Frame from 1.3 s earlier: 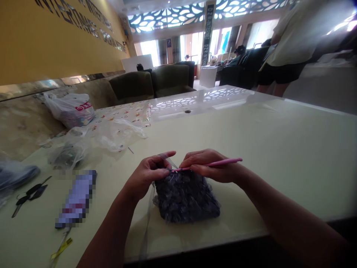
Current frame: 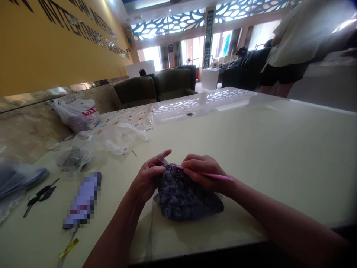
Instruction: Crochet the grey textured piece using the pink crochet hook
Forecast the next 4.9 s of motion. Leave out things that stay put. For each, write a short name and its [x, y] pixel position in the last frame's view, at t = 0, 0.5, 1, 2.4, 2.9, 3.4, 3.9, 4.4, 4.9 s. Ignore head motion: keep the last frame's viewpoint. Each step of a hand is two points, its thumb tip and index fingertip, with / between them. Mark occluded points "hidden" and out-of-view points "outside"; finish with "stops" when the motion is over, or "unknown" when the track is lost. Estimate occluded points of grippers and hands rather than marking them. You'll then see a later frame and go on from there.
pink crochet hook: [202, 173] [201, 166] [204, 158] [203, 180] [206, 164] [202, 174] stops
grey textured crochet piece: [187, 196] [186, 196] [189, 192] [188, 203] [184, 201] [194, 203] [190, 198] [192, 204] [191, 202]
left hand: [167, 168]/[170, 151] [173, 168]/[174, 155] [164, 160]/[160, 144] [175, 174]/[171, 147] [169, 173]/[172, 152] [182, 172]/[186, 161] [160, 155]/[169, 151] [156, 153]/[170, 153] [154, 153]/[173, 156]
right hand: [186, 171]/[183, 176] [186, 165]/[188, 172] [188, 157]/[188, 164] [184, 172]/[184, 175] [190, 164]/[192, 173] [185, 165]/[181, 165] [186, 167]/[183, 169] stops

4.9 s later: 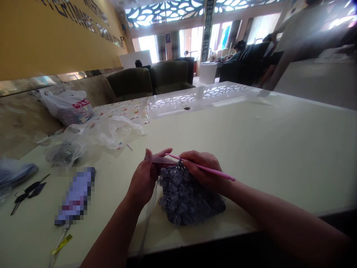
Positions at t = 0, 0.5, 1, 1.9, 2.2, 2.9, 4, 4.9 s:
pink crochet hook: [200, 166] [198, 168] [198, 171] [199, 176] [200, 177] [187, 184] [196, 164] [197, 161]
left hand: [150, 147]/[170, 150] [166, 163]/[176, 159] [182, 180]/[185, 164] [173, 178]/[173, 179] [171, 176]/[172, 156] [178, 168]/[174, 155] [175, 170]/[174, 154] [176, 171]/[176, 154]
right hand: [184, 161]/[179, 163] [182, 164]/[178, 165] [181, 172]/[172, 171] unknown

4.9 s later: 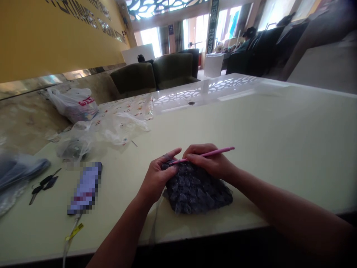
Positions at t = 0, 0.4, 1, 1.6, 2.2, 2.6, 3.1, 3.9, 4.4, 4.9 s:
pink crochet hook: [202, 156] [199, 151] [194, 150] [200, 150] [204, 161] [206, 156] [203, 164] [202, 163] [201, 164] [206, 167]
left hand: [180, 166]/[180, 150] [180, 164]/[178, 149] [181, 163]/[181, 150] [172, 154]/[177, 152] [175, 158]/[178, 153] [172, 157]/[175, 146] [171, 155]/[162, 140] [163, 148]/[168, 143] [182, 168]/[177, 146] [180, 177]/[184, 166]
right hand: [187, 156]/[186, 164] [188, 150]/[186, 157] [188, 146]/[187, 155] [189, 149]/[187, 157] [185, 158]/[181, 161] [189, 153]/[184, 158] [186, 160]/[181, 163] [184, 159]/[178, 161] [184, 160]/[175, 161] [187, 170]/[182, 176]

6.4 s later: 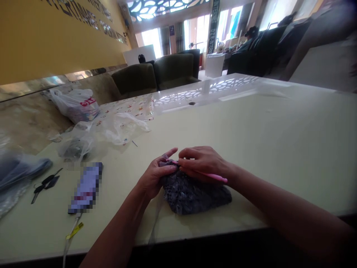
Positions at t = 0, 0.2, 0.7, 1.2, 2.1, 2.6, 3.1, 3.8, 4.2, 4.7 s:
pink crochet hook: [201, 173] [201, 163] [198, 157] [196, 161] [202, 170] [199, 170] [205, 156] [203, 156] [210, 159] [197, 178]
grey textured crochet piece: [194, 191] [188, 187] [195, 188] [192, 188] [188, 196] [193, 194] [192, 184] [190, 186] [189, 187] [188, 184]
left hand: [177, 167]/[177, 149] [174, 164]/[175, 150] [178, 162]/[183, 153] [174, 159]/[163, 140] [170, 165]/[169, 141] [180, 168]/[179, 155] [166, 153]/[175, 152] [172, 167]/[168, 140] [170, 168]/[170, 143] [174, 162]/[161, 139]
right hand: [182, 166]/[181, 166] [186, 163]/[184, 168] [181, 158]/[179, 162] [181, 159]/[180, 163] [182, 166]/[181, 169] [181, 165]/[180, 166] [189, 151]/[185, 157] [188, 156]/[183, 161] [192, 160]/[186, 169] [182, 161]/[186, 169]

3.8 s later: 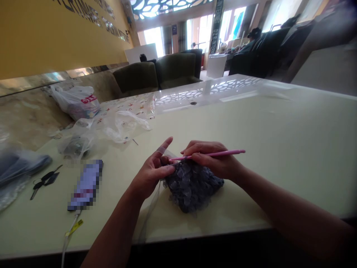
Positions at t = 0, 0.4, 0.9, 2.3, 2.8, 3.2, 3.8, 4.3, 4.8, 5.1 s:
pink crochet hook: [206, 156] [213, 158] [199, 178] [212, 155] [202, 168] [198, 172] [203, 180] [208, 160] [211, 163] [213, 159]
grey textured crochet piece: [192, 185] [191, 186] [189, 184] [199, 187] [195, 192] [196, 195] [196, 202] [187, 197] [198, 194] [199, 190]
left hand: [174, 166]/[170, 139] [172, 166]/[172, 142] [176, 161]/[162, 138] [177, 159]/[184, 153] [174, 160]/[162, 137] [183, 167]/[169, 140] [177, 167]/[174, 141] [171, 163]/[172, 143] [179, 162]/[185, 151] [170, 153]/[173, 139]
right hand: [191, 155]/[185, 161] [195, 160]/[188, 168] [184, 161]/[188, 168] [193, 151]/[191, 156] [185, 163]/[179, 163] [180, 169]/[180, 168] [183, 169]/[182, 170] [190, 161]/[189, 168] [190, 155]/[186, 156] [192, 152]/[188, 155]

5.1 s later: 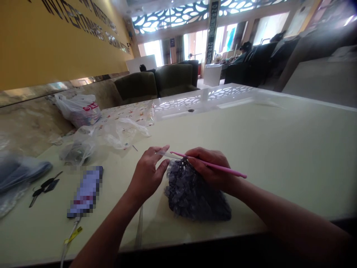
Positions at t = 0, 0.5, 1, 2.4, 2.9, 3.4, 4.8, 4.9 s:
pink crochet hook: [208, 165] hidden hidden [203, 168] [201, 172] [198, 170] [197, 184] [195, 188]
left hand: [168, 158]/[171, 145] [143, 84]/[174, 100] [155, 141]/[167, 137] [178, 176]/[182, 165] [177, 173]/[178, 163] [161, 155]/[177, 156] [178, 173]/[179, 163] [176, 172]/[171, 155]

